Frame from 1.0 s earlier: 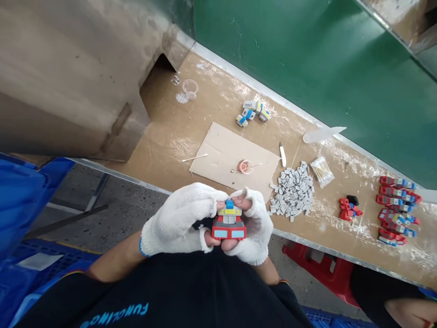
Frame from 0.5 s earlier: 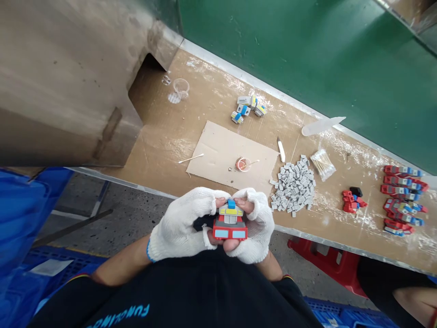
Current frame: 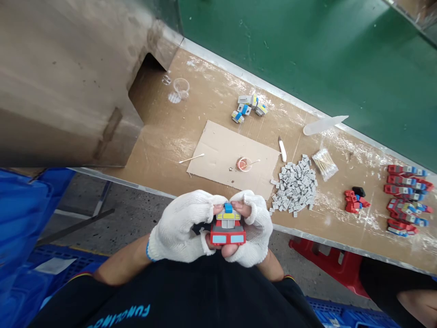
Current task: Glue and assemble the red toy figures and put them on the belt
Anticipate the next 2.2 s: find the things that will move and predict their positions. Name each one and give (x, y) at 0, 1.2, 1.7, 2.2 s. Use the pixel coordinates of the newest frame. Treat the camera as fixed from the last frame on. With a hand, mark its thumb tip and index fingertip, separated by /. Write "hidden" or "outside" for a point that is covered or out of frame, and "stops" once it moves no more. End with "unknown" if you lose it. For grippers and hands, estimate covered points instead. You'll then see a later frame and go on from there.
red toy figure with blue and yellow end: hidden (416, 144) outside outside
left hand: (224, 238)/(222, 216) (184, 158)/(180, 148) unknown
right hand: (201, 256)/(230, 205) (369, 145)/(386, 141) unknown

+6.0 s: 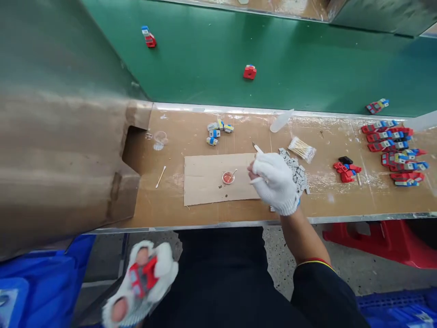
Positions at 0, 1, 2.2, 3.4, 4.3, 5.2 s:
red toy torso with windows: (143, 276) (200, 155) (196, 150) (200, 152) (212, 166) (220, 175)
thin wooden glue stick: (232, 174) (232, 173) (226, 177) (230, 174) (244, 166) (237, 172)
left hand: (129, 301)/(156, 250) (194, 144)/(202, 144) (208, 151)/(199, 148) (208, 153)/(203, 150) (219, 171)/(216, 163) (225, 177)/(224, 175)
right hand: (249, 171)/(245, 177) (239, 169)/(234, 167) (229, 183)/(232, 186) (228, 175)/(240, 178) (251, 164)/(258, 170) unknown

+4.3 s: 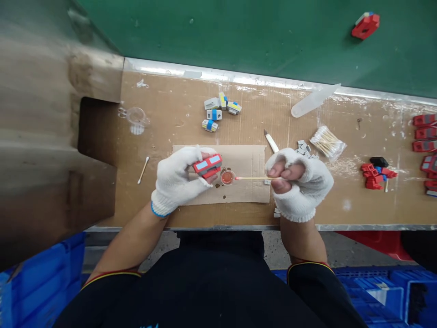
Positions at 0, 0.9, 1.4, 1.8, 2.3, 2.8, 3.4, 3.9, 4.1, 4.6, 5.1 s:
red toy torso with windows: (208, 166) (217, 178) (218, 178) (218, 179) (218, 179) (219, 179) (194, 160) (194, 147) (200, 154) (207, 178) (213, 189)
thin wooden glue stick: (253, 179) (241, 182) (235, 184) (235, 184) (236, 184) (246, 180) (234, 184) (234, 184) (234, 184) (234, 184) hidden
small grey plastic plate: hidden hidden hidden hidden hidden hidden hidden hidden hidden (243, 212) (221, 204)
left hand: (217, 172)/(213, 162) (224, 181)/(222, 180) (225, 182)/(228, 182) (224, 182)/(217, 181) (224, 185)/(224, 180) (224, 181)/(224, 182) (209, 169)/(198, 158) (200, 161)/(195, 142) (207, 167)/(202, 147) (213, 201)/(217, 169) (217, 207)/(212, 190)

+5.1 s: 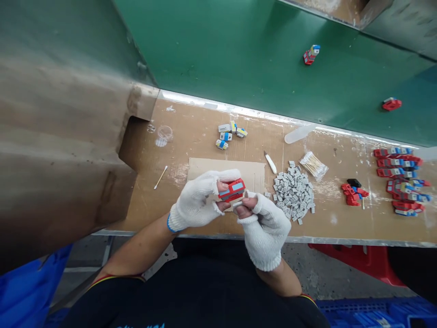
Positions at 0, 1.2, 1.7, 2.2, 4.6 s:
red toy torso with windows: (231, 191) (230, 200) (231, 200) (229, 199) (219, 206)
small grey plastic plate: (237, 204) (231, 207) (228, 208) (230, 206) (221, 207)
left hand: (234, 206)/(231, 192) (232, 186)/(232, 204) unknown
right hand: (234, 203)/(233, 203) (226, 203)/(230, 190) (224, 211)/(224, 213) (229, 204)/(234, 209) (216, 215)/(224, 204)

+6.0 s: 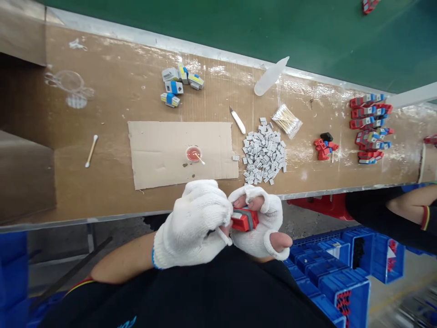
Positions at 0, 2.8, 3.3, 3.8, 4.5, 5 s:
red toy torso with windows: (244, 220) (240, 219) (237, 219) (238, 225) (246, 233) (241, 232)
left hand: (227, 215)/(225, 230) (220, 214)/(225, 222) (214, 216)/(219, 220) (220, 217)/(221, 227) (232, 242)/(236, 234) (227, 249)/(231, 236)
right hand: (280, 251)/(244, 212) (265, 236)/(237, 214) unknown

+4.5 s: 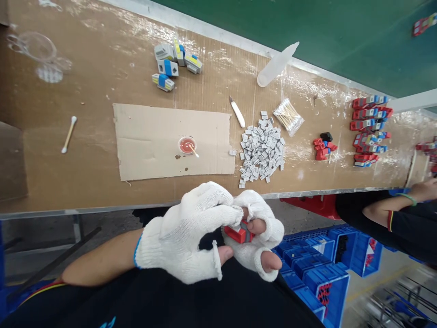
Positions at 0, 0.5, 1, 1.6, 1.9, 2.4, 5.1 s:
red toy torso with windows: (239, 232) (234, 231) (191, 173) (143, 107) (149, 111) (154, 110) (173, 138)
thin wooden glue stick: (193, 151) (193, 151) (193, 151) (190, 148) (186, 142) (182, 145) hidden
left hand: (224, 242)/(229, 234) (219, 248)/(224, 236) unknown
right hand: (243, 262)/(231, 226) (261, 257)/(235, 230) unknown

